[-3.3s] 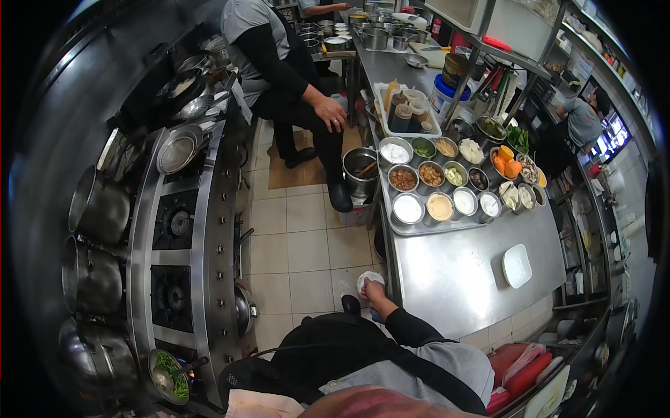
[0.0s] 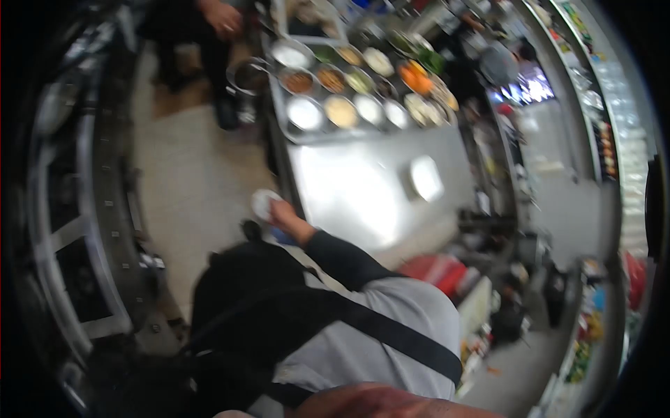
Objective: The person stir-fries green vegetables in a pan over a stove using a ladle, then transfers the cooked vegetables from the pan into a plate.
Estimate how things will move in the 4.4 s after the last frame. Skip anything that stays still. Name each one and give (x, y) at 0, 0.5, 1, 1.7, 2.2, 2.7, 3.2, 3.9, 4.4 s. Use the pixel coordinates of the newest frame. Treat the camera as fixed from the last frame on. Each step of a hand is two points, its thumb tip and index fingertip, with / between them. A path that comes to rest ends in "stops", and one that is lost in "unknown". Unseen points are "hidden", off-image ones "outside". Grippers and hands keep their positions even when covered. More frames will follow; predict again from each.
black-handled frying pan with green vegetables: (121, 380) (121, 380) (121, 380) (121, 380) (121, 380) (128, 384) (127, 384) (126, 388) (116, 392)
long metal ladle: (126, 374) (126, 374) (126, 374) (126, 374) (126, 374) (117, 378) (124, 382) (122, 382) (114, 387)
right hand: (270, 201)/(270, 207) (254, 203)/(257, 210) (228, 210)/(234, 216) (204, 216)/(209, 219) (119, 366)/(111, 350) (130, 364)/(119, 360) (135, 375)/(128, 370) (120, 365)/(110, 357) (114, 370)/(104, 365)

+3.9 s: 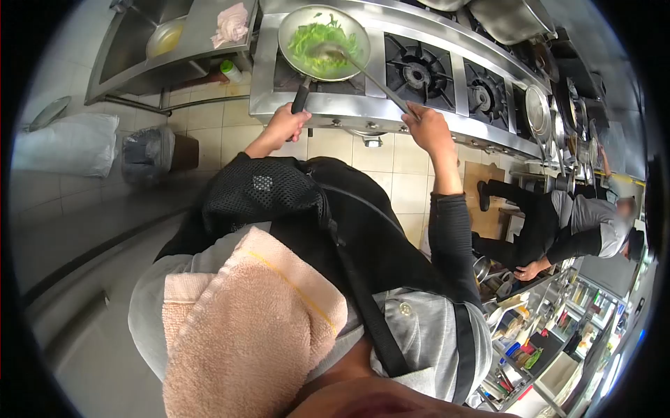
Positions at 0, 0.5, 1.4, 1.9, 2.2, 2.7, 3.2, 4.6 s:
black-handled frying pan with green vegetables: (323, 45) (330, 27) (332, 41) (320, 49) stops
long metal ladle: (372, 79) (378, 64) (383, 87) (372, 63) (344, 82) (337, 70) (350, 82) (373, 58)
left hand: (310, 116)/(304, 116) (314, 106)/(307, 105) (311, 112)/(306, 107) (306, 116)/(301, 114) (298, 100)/(302, 110) (283, 99)/(291, 107) (283, 115)/(288, 123) (276, 113)/(283, 121)
right hand: (404, 115)/(411, 105) (408, 104)/(414, 91) (415, 124)/(422, 113) (396, 108)/(404, 98) (374, 134)/(379, 120) (366, 126)/(370, 115) (381, 127)/(385, 116) (396, 94)/(399, 80)

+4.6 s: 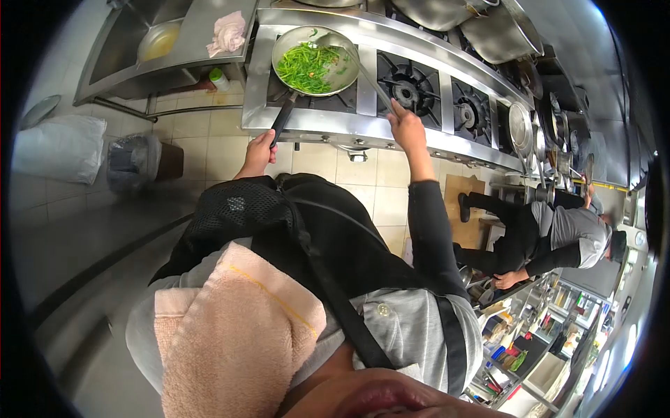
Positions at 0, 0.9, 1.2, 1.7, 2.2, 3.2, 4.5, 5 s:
long metal ladle: (372, 80) (344, 74) (369, 109) (363, 103) (374, 85) (346, 104) (366, 97) (343, 111)
left hand: (272, 130)/(278, 138) (268, 128)/(273, 137) (283, 115)/(286, 124) (301, 151)/(294, 151) (303, 145)/(296, 144) (302, 122)/(296, 129) (282, 130)/(293, 138) (281, 129)/(291, 137)
right hand: (390, 116)/(393, 102) (353, 111)/(360, 99) (393, 144)/(393, 127) (394, 142)/(399, 130) (402, 131)/(409, 119) (366, 151)/(369, 140) (373, 132)/(378, 123) (369, 155)/(371, 144)

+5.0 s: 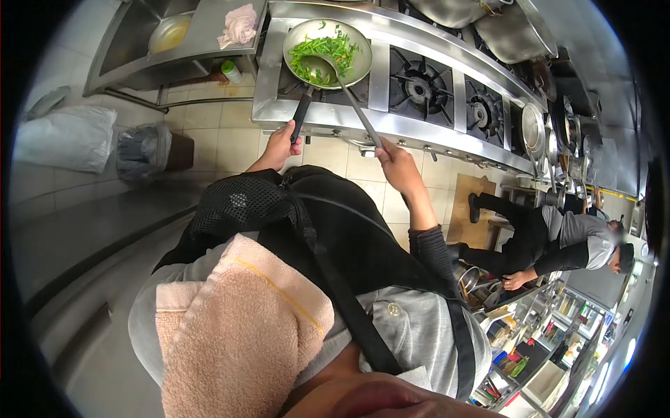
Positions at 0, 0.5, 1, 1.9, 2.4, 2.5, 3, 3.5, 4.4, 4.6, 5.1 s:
black-handled frying pan with green vegetables: (328, 55) (327, 55) (326, 54) (326, 69) (332, 50) (331, 49) (333, 40) (323, 57) stops
long metal ladle: (354, 104) (363, 95) (362, 81) (374, 107) (382, 94) (383, 81) (387, 72) (360, 92) (363, 91) (363, 92) (358, 95)
left hand: (291, 122)/(300, 130) (281, 118)/(293, 128) (288, 121)/(294, 127) (304, 141)/(296, 142) (309, 130)/(303, 128) (308, 138)/(303, 136) (312, 128)/(305, 126) (305, 112)/(299, 114) (335, 79)/(333, 77) (323, 65)/(321, 64) (174, 118)/(170, 114)
right hand: (378, 150)/(381, 139) (374, 129)/(382, 118) (377, 119)/(383, 105) (407, 142)/(411, 133) (411, 131)/(417, 120) (409, 125)/(415, 114) (412, 118)/(420, 107) (378, 133)/(382, 118) (379, 130)/(385, 116) (380, 130)/(384, 117) (365, 134)/(371, 127)

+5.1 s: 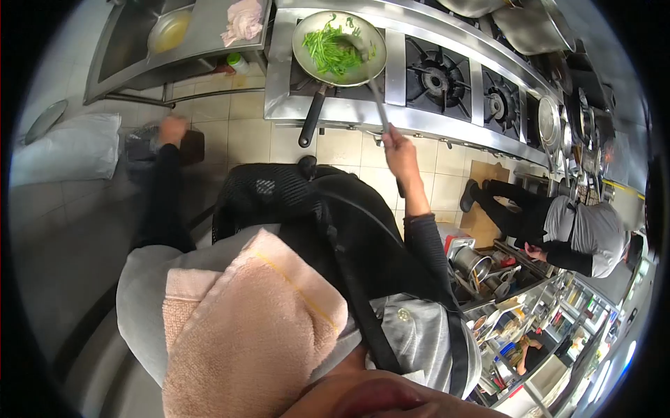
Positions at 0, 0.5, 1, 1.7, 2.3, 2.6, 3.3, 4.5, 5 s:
black-handled frying pan with green vegetables: (338, 49) (341, 48) (347, 47) (344, 47) (356, 54) (349, 59) (360, 33) (346, 50) (345, 52)
long metal ladle: (376, 94) (398, 91) (399, 86) (368, 86) (401, 98) (413, 116) (416, 86) (396, 88) (388, 72)
left hand: (181, 120)/(177, 116) (312, 110)/(319, 116) (309, 113)/(311, 116) (314, 115)/(320, 120) (331, 133)/(323, 131) (329, 138)/(320, 138) (341, 120)/(333, 119) (328, 120)/(329, 125) (335, 122)/(332, 129)
right hand: (385, 136)/(390, 127) (410, 130)/(414, 119) (418, 120)/(419, 108) (397, 127)/(398, 113) (430, 145)/(435, 137) (447, 161)/(449, 154) (442, 133)/(447, 126) (419, 126)/(420, 109) (395, 102)/(399, 93)

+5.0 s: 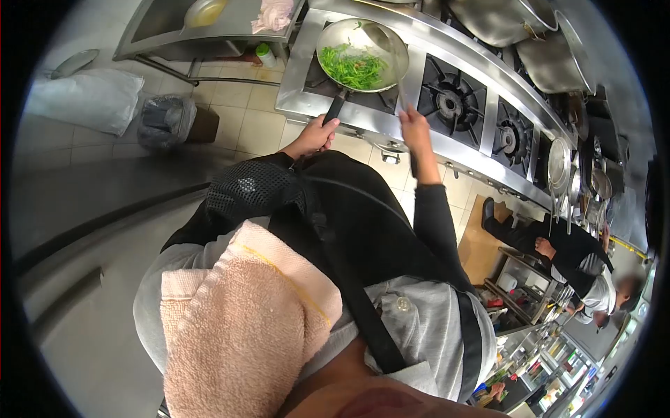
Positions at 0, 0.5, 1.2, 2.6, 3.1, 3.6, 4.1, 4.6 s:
long metal ladle: (399, 82) (412, 102) (422, 112) (379, 110) (379, 93) (381, 88) (381, 90) (387, 91)
left hand: (338, 120)/(334, 127) (339, 116)/(337, 127) (338, 121)/(332, 119) (333, 114)/(338, 118) (326, 111)/(336, 122) stops
right hand: (401, 112)/(407, 104) (434, 151)/(439, 140) (448, 148)/(453, 139) (397, 154)/(402, 145) (398, 141)/(401, 129) (398, 134)/(402, 122) (393, 135)/(398, 123) (402, 133)/(407, 121)

